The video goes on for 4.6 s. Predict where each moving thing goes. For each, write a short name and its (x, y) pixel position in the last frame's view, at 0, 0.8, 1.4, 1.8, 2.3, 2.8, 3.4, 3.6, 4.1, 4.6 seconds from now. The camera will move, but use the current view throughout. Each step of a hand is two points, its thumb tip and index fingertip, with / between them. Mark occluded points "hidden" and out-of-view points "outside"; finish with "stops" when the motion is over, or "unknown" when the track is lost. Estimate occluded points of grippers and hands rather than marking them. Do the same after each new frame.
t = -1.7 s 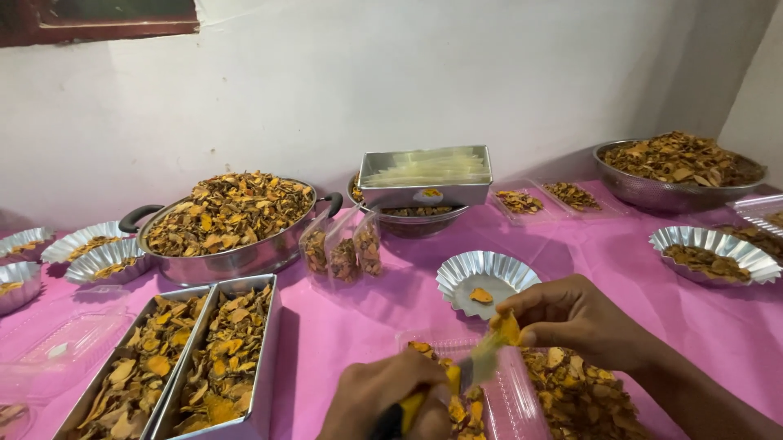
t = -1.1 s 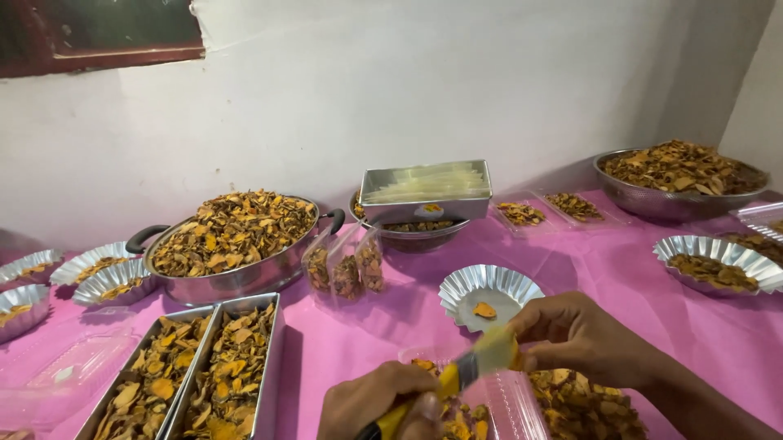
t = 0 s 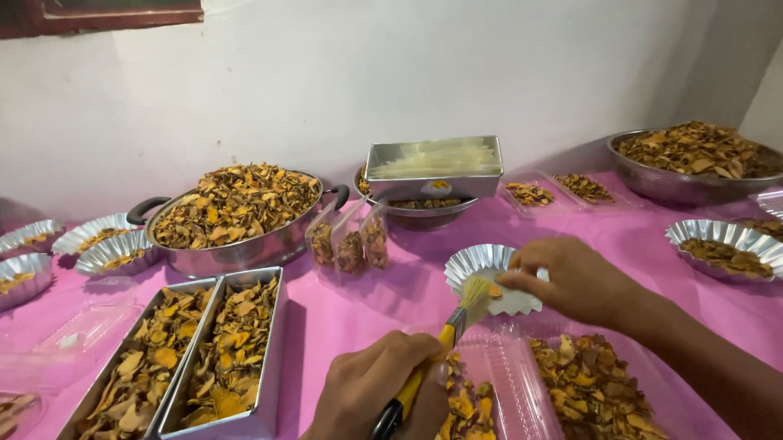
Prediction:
yellow and black paintbrush: (439, 346) (418, 343) (452, 373) (463, 361) (452, 354) (461, 359) (453, 390) (458, 375) (450, 373) (459, 363)
dried turmeric slice: (515, 305) (504, 283) stops
left hand: (438, 364)/(445, 351) (417, 363)/(421, 347) (440, 386)/(452, 401) (451, 386)/(463, 398) (447, 380)/(459, 384) (457, 389)/(465, 394) (455, 391)/(452, 407) (449, 395)/(450, 401) (437, 383)/(445, 402) (451, 381)/(461, 380)
right hand: (503, 286)/(507, 291) outside/(439, 437) (537, 336)/(510, 333) (529, 339)/(504, 323) (521, 341)/(503, 317) (521, 337)/(498, 315) (522, 342)/(501, 316) (522, 340)/(503, 315) (522, 334)/(534, 330) (532, 331)/(518, 329)

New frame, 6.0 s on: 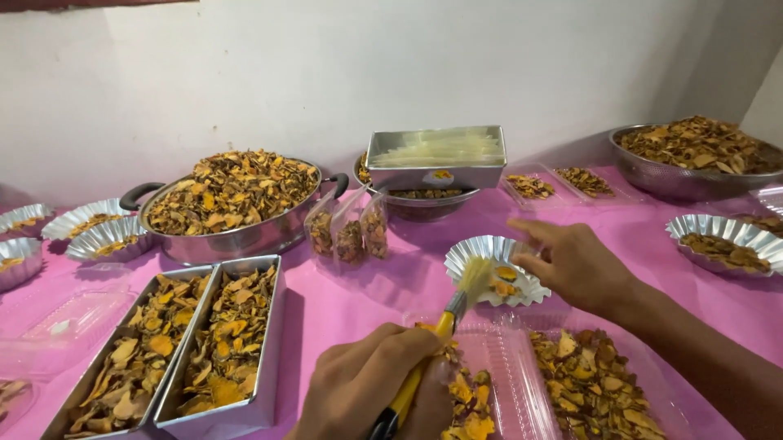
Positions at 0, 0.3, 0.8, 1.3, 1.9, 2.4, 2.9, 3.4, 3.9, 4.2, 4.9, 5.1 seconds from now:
yellow and black paintbrush: (440, 332) (443, 336) (438, 351) (466, 349) (453, 352) (425, 342) (424, 335) (433, 358) (450, 354) (451, 354) (461, 360) (457, 340)
dried turmeric slice: hidden hidden (485, 346) (514, 320) (531, 323) (510, 267) stops
dried turmeric slice: hidden hidden hidden hidden hidden hidden hidden (492, 331) (519, 320) (530, 323) (510, 309) (508, 319)
left hand: (437, 355)/(444, 342) (440, 359)/(440, 355) (432, 367)/(432, 376) (456, 370)/(466, 380) (425, 345)/(440, 358) (412, 341)/(418, 351) (424, 349)/(425, 355) (422, 364)/(427, 370) (429, 368)/(445, 375) (429, 373)/(444, 374) (446, 370)/(447, 388) (445, 364)/(460, 367)
right hand: (509, 271)/(511, 253) (455, 382)/(460, 378) (481, 344)/(479, 351) (514, 314)/(514, 317) (530, 329)/(522, 336) (515, 268)/(512, 264) (487, 400)/(474, 402) (491, 341)/(492, 348) (509, 322)/(503, 319) (531, 316)/(517, 306) (517, 312)/(505, 298) (519, 310)/(507, 295)

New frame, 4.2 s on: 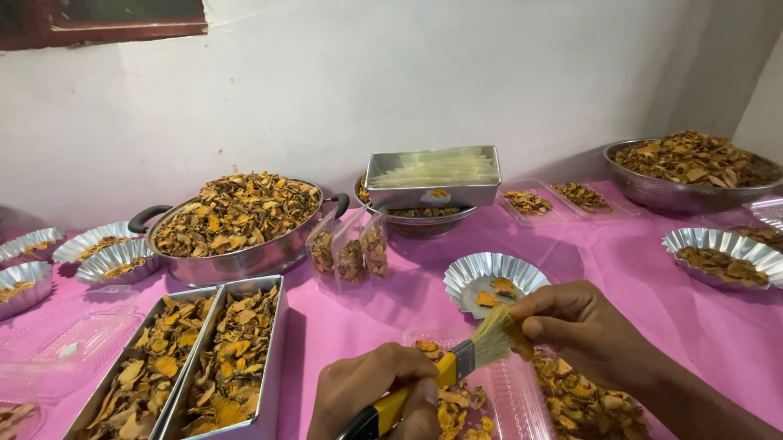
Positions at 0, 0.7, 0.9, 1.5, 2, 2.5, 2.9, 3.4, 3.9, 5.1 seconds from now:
yellow and black paintbrush: (443, 370) (453, 376) (449, 356) (445, 350) (435, 373) (460, 365) (443, 382) (426, 359) (436, 360) (456, 383)
dried turmeric slice: (520, 339) (503, 324) (501, 335) (500, 328) (508, 334) (511, 320) (506, 306) (503, 287) stops
left hand: (422, 389)/(436, 390) (439, 386)/(440, 404) (437, 380)/(452, 383) (438, 374)/(450, 382) (425, 385)/(431, 397) (458, 383)/(455, 387) (445, 387)/(440, 405) (417, 368)/(420, 377) (425, 372)/(430, 385) (443, 393)/(452, 408)
right hand: (525, 332)/(510, 322) (512, 327)/(500, 314) (515, 326)/(502, 310) (513, 321)/(503, 308) (512, 318)/(515, 318) (506, 319)/(499, 316) (514, 293)/(511, 301) (494, 340)/(511, 361) (479, 417)/(481, 396) (525, 356)/(504, 327)

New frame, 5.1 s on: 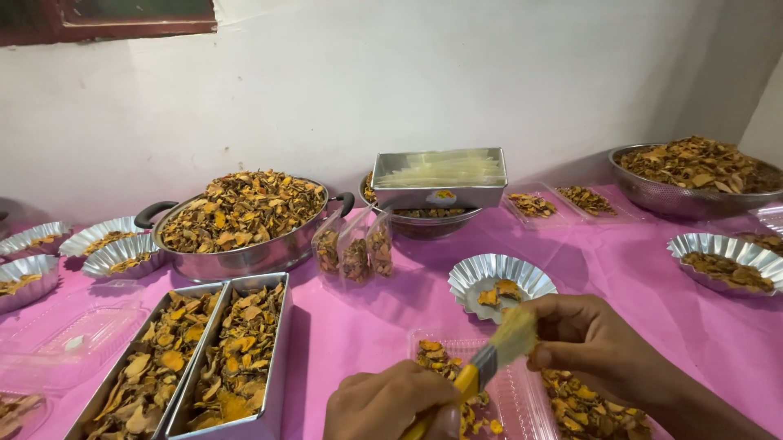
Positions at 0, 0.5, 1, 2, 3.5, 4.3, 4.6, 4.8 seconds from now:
yellow and black paintbrush: (464, 383) (456, 385) (453, 378) (438, 403) (431, 375) (451, 370) (448, 375) (459, 381)
dried turmeric slice: (530, 335) (525, 336) (519, 339) (506, 335) (500, 291) stops
dried turmeric slice: hidden hidden hidden hidden (498, 368) (509, 340) (516, 329) (521, 335)
left hand: (450, 393)/(460, 408) (457, 391)/(461, 406) (462, 391)/(458, 410) (445, 399)/(443, 408) (420, 377)/(428, 387) (440, 388)/(450, 408) (429, 386)/(445, 401) (440, 388)/(456, 407)
right hand: (529, 358)/(509, 329) (528, 352)/(512, 325) (520, 357)/(506, 326) (513, 357)/(507, 288) (498, 359)/(495, 374) (516, 339)/(510, 343) (526, 340)/(515, 343) (528, 340)/(509, 330)

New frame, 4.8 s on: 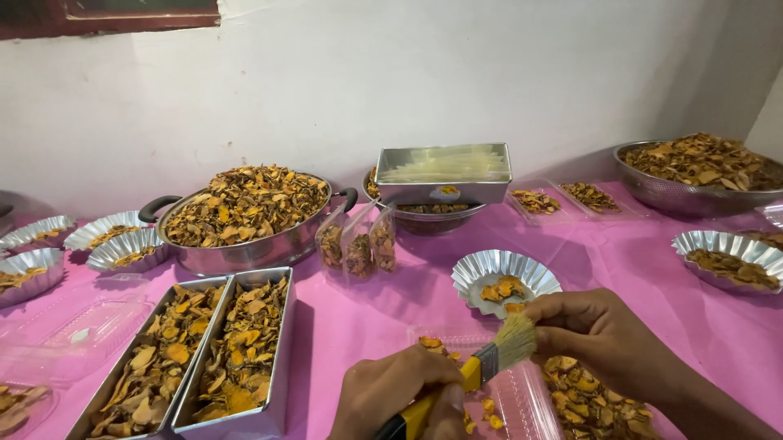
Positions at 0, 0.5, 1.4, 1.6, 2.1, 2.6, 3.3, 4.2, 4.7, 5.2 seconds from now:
yellow and black paintbrush: (465, 375) (454, 371) (445, 352) (445, 353) (446, 350) (437, 343) (430, 349) (476, 371) (466, 357) (471, 361)
dried turmeric slice: (526, 330) (528, 332) (492, 264) stops
dried turmeric slice: hidden hidden hidden hidden hidden hidden (459, 334) (530, 321) stops
left hand: (445, 382)/(462, 400) (457, 384)/(457, 396) (438, 372)/(441, 367) (436, 366)/(442, 368) (445, 362)/(443, 364) (436, 360)/(438, 348) (424, 370)/(433, 369) (472, 383)/(468, 391) (459, 376)/(459, 380) (458, 377)/(462, 388)
right hand: (532, 336)/(513, 325) (538, 334)/(520, 323) (573, 249)/(580, 257) (557, 270)/(570, 295) (497, 372)/(489, 371) (445, 378)/(445, 379) (464, 348)/(462, 344) (544, 331)/(518, 296) (536, 333)/(510, 313) (529, 339)/(508, 318)

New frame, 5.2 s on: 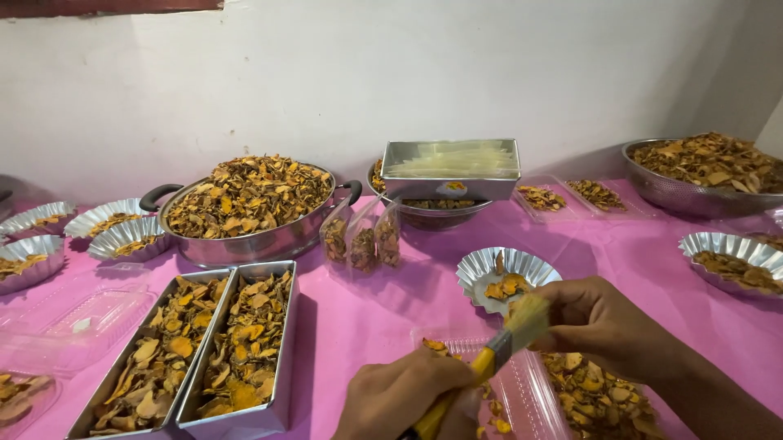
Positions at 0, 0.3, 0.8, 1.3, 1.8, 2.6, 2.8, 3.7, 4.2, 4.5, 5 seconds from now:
yellow and black paintbrush: (481, 368) (481, 379) (478, 382) (476, 370) (477, 382) (437, 349) (439, 347) (469, 388) (457, 366) (442, 370) (433, 335)
dried turmeric slice: (536, 330) (525, 321) (526, 329) (514, 328) (516, 333) (511, 282) (511, 282) (511, 282) (511, 282) (511, 282) hidden
dried turmeric slice: hidden hidden hidden hidden hidden hidden hidden (510, 343) (530, 327) (526, 327) hidden
left hand: (468, 384)/(471, 395) (477, 397)/(477, 402) (466, 396)/(459, 414) (469, 391)/(462, 398) (469, 393)/(473, 394) (435, 364)/(437, 367) (435, 367)/(440, 359) (465, 396)/(464, 408) (435, 368)/(448, 379) (427, 351)/(438, 366) (428, 350)/(430, 347)
right hand: (534, 341)/(513, 319) (540, 339)/(512, 315) (532, 339)/(512, 312) (516, 366)/(505, 286) (519, 371)/(504, 292) (495, 347)/(457, 327) outside (512, 335)/(506, 351) (538, 324)/(522, 327) (534, 325)/(522, 334) (513, 281)/(504, 254)

